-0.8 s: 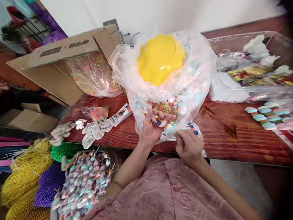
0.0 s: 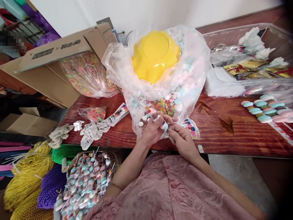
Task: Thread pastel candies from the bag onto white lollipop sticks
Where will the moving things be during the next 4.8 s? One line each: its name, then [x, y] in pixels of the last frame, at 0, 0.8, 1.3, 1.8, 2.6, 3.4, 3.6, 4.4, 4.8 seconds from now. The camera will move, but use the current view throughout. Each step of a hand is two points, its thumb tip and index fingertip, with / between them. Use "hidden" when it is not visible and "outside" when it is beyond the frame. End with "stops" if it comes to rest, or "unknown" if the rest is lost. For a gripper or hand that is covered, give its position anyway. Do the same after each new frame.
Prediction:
pastel candy skewer in printed wrapper: [158, 121] [161, 125] [161, 126] [158, 126] [155, 113] [205, 158] [210, 163] [190, 126] [189, 120]
gold twist tie: hidden hidden hidden hidden hidden hidden hidden [208, 112] [176, 129]
left hand: [165, 119]/[165, 120] [159, 112]/[165, 123] [147, 106]/[154, 119] [153, 112]/[159, 125] [171, 121]/[173, 131] [180, 149]/[178, 152] [186, 158]/[182, 159] [187, 137]/[175, 144] [187, 131]/[178, 139]
right hand: [167, 128]/[170, 135] [174, 130]/[172, 134] [175, 132]/[171, 134] [169, 132]/[166, 135] [171, 138]/[169, 142] unknown

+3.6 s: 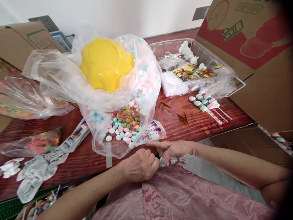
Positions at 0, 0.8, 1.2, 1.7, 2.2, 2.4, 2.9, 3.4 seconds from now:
pastel candy skewer in printed wrapper: [173, 161] [152, 131] [150, 126] [149, 128] [167, 138] [177, 170] [177, 193] [154, 126]
gold twist tie: hidden [167, 112] [141, 137] [142, 139] [148, 145] [151, 159] [152, 172] hidden
left hand: [154, 163]/[152, 165] [150, 144]/[143, 152] [149, 137]/[145, 146] [144, 139]/[144, 147] [155, 152]/[152, 159] [158, 170]/[153, 174] [156, 192]/[148, 183] [161, 155]/[163, 146]
right hand: [163, 166]/[144, 146] [171, 113]/[170, 115] [153, 144]/[141, 140] [148, 144]/[139, 138] [151, 152]/[155, 155] [159, 167]/[159, 167] [158, 177]/[162, 178] unknown

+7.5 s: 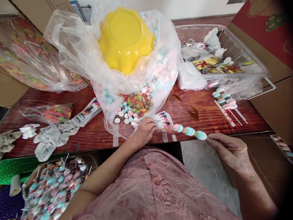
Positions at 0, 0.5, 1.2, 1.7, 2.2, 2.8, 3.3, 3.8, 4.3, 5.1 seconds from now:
blue-ended pastel candy skewer: [188, 131] [179, 134] [172, 135] [167, 135] [161, 145] [155, 142] [161, 141] [165, 135] [166, 133] [159, 137]
printed clear candy wrapper: [159, 123] [160, 125] [160, 127] [158, 129] [152, 141] [152, 142] [164, 143] [167, 139] [166, 136] [161, 138]
left hand: [157, 127]/[157, 129] [157, 130]/[158, 130] [159, 133]/[160, 133] [164, 138]/[165, 131] [167, 156]/[158, 143] [174, 153]/[167, 144] [171, 153]/[162, 149] [176, 148]/[165, 142] [179, 145]/[172, 137] [160, 131]/[159, 138]
right hand: [206, 141]/[205, 139] [204, 141]/[199, 141] [198, 142]/[191, 141] [191, 145]/[184, 144] [188, 150]/[180, 151] [174, 147]/[174, 154] [174, 141]/[171, 145] [179, 134]/[176, 134] [176, 134]/[174, 138] [165, 138]/[164, 137]

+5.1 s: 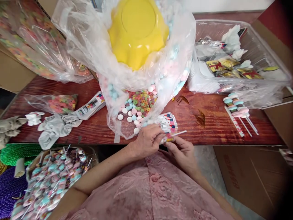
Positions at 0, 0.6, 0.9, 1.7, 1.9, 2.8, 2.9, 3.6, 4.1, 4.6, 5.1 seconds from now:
blue-ended pastel candy skewer: [163, 140] [153, 152] [155, 155] [164, 144] [167, 137] [152, 141] [151, 143] [149, 147] [159, 153] [166, 148] [162, 146]
printed clear candy wrapper: [164, 140] [154, 152] [156, 155] [165, 144] [167, 137] [152, 141] [151, 143] [149, 147] [160, 152] [167, 148] [163, 146]
gold twist tie: hidden hidden hidden hidden hidden hidden hidden [178, 120] [178, 120] [195, 125] [171, 141]
left hand: [165, 133]/[162, 140] [173, 144]/[166, 150] [171, 155]/[165, 158] [167, 146]/[165, 150] [166, 139]/[165, 143] [164, 132]/[162, 135] [163, 133]/[161, 136] [160, 138]/[158, 143] [167, 149]/[166, 156] [175, 146]/[173, 151] [168, 143]/[171, 151]
right hand: [169, 142]/[168, 140] [173, 144]/[167, 142] [175, 146]/[172, 149] [173, 141]/[173, 148] [171, 135]/[173, 144] [181, 94]/[180, 91] [184, 96]/[182, 93] [184, 126]/[179, 124] [182, 120]/[181, 123] [198, 129]/[197, 129] [174, 144]/[169, 142]

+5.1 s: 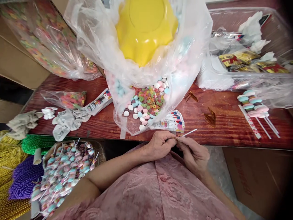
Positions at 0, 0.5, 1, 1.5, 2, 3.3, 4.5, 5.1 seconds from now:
blue-ended pastel candy skewer: [167, 144] [165, 147] [173, 147] [163, 151] [156, 154] [180, 138] [179, 137] hidden
printed clear candy wrapper: [168, 144] [166, 147] [174, 147] [163, 151] [156, 154] [178, 139] [180, 137] hidden
gold twist tie: [176, 139] [169, 138] [181, 145] [178, 146] [174, 153] [192, 134] hidden hidden
left hand: [174, 141]/[177, 148] [173, 142]/[173, 147] [181, 145]/[179, 152] [183, 157]/[176, 156] [173, 167]/[169, 163] [178, 127]/[169, 137] [182, 136]/[190, 133] [54, 171]/[53, 168]
right hand: [179, 142]/[174, 140] [174, 145]/[181, 136] [179, 147]/[179, 149] [190, 156]/[180, 158] [182, 161]/[172, 162] [194, 136]/[191, 140] [190, 138]/[192, 143] unknown

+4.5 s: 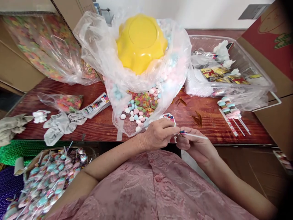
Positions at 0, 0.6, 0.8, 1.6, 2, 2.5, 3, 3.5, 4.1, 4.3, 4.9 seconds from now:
pink-ended pastel candy skewer: [231, 106] [231, 106] [231, 106] [231, 106] [231, 106] [231, 106] [197, 131] [187, 129] [184, 133] [184, 134] [206, 135]
left hand: [175, 134]/[182, 131] [43, 177]/[42, 175] [40, 197]/[31, 197] [163, 134]/[167, 130] [162, 127]/[163, 129] [161, 129]/[163, 131] [162, 126]/[161, 129] [162, 127]/[161, 130] stops

